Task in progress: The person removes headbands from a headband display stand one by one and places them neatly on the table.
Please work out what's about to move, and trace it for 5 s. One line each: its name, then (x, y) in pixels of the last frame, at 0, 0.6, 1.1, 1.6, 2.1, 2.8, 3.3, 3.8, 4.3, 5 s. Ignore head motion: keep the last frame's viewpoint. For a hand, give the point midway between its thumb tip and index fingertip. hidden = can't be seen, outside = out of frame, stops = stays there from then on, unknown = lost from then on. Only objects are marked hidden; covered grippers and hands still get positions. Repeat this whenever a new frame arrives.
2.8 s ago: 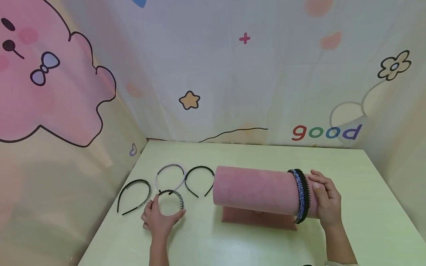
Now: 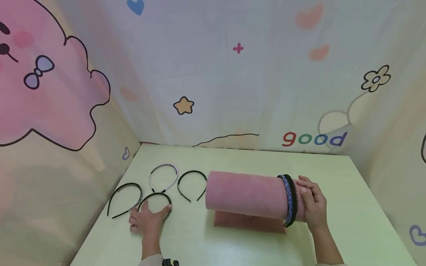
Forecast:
left hand: (164, 199) (168, 194) (181, 189) (195, 185) (212, 183) (236, 179) (254, 179) (270, 176) (284, 179) (288, 179)

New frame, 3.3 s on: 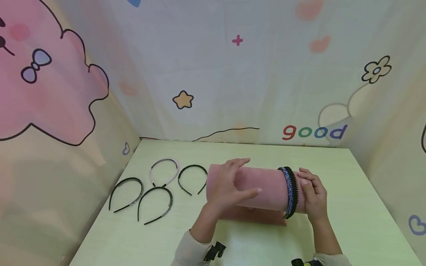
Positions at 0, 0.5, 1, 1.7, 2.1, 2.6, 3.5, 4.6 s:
sparkly dark blue headband: (290, 191) (290, 191) (290, 191) (290, 191) (290, 188) (289, 189) (273, 188) (271, 187)
left hand: (255, 172) (271, 169) (285, 171) (288, 172) (289, 180) (286, 181) (274, 181) (272, 182)

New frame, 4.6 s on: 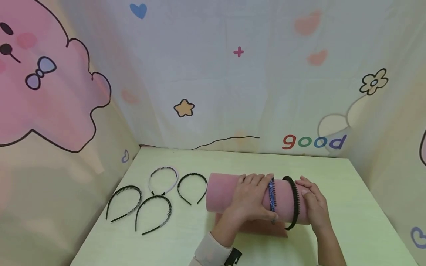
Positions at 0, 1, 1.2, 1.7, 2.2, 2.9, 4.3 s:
sparkly dark blue headband: (272, 196) (247, 194) (245, 194) (242, 193) (237, 193) (243, 193) (242, 192)
left hand: (273, 190) (251, 188) (248, 187) (245, 187) (242, 186) (247, 186) (247, 185)

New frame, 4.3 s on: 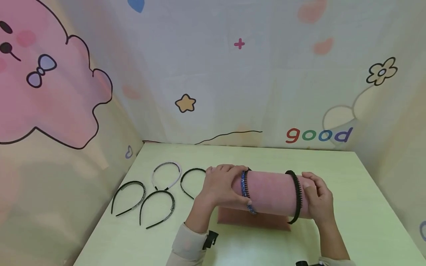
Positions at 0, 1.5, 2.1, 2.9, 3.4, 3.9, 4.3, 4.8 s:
sparkly dark blue headband: (244, 188) (221, 186) (219, 186) (215, 185) (208, 185) (199, 188) (201, 189) (197, 188)
left hand: (249, 180) (226, 181) (224, 182) (222, 180) (215, 179) (205, 181) (204, 188) (196, 192)

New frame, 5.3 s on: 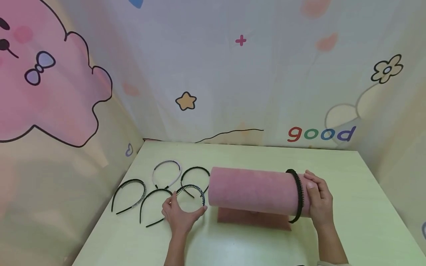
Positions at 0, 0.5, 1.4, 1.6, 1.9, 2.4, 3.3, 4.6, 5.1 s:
left hand: (194, 194) (194, 198) (196, 200) (196, 200) (197, 199) (199, 201) (200, 194) (192, 196) (201, 187)

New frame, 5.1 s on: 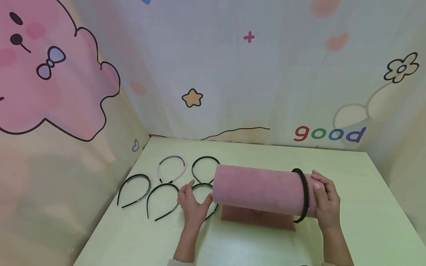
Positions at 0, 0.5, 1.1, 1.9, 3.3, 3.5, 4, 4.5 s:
left hand: (205, 184) (214, 177) (238, 173) (278, 177) (301, 187) (301, 186) (300, 186) (298, 186)

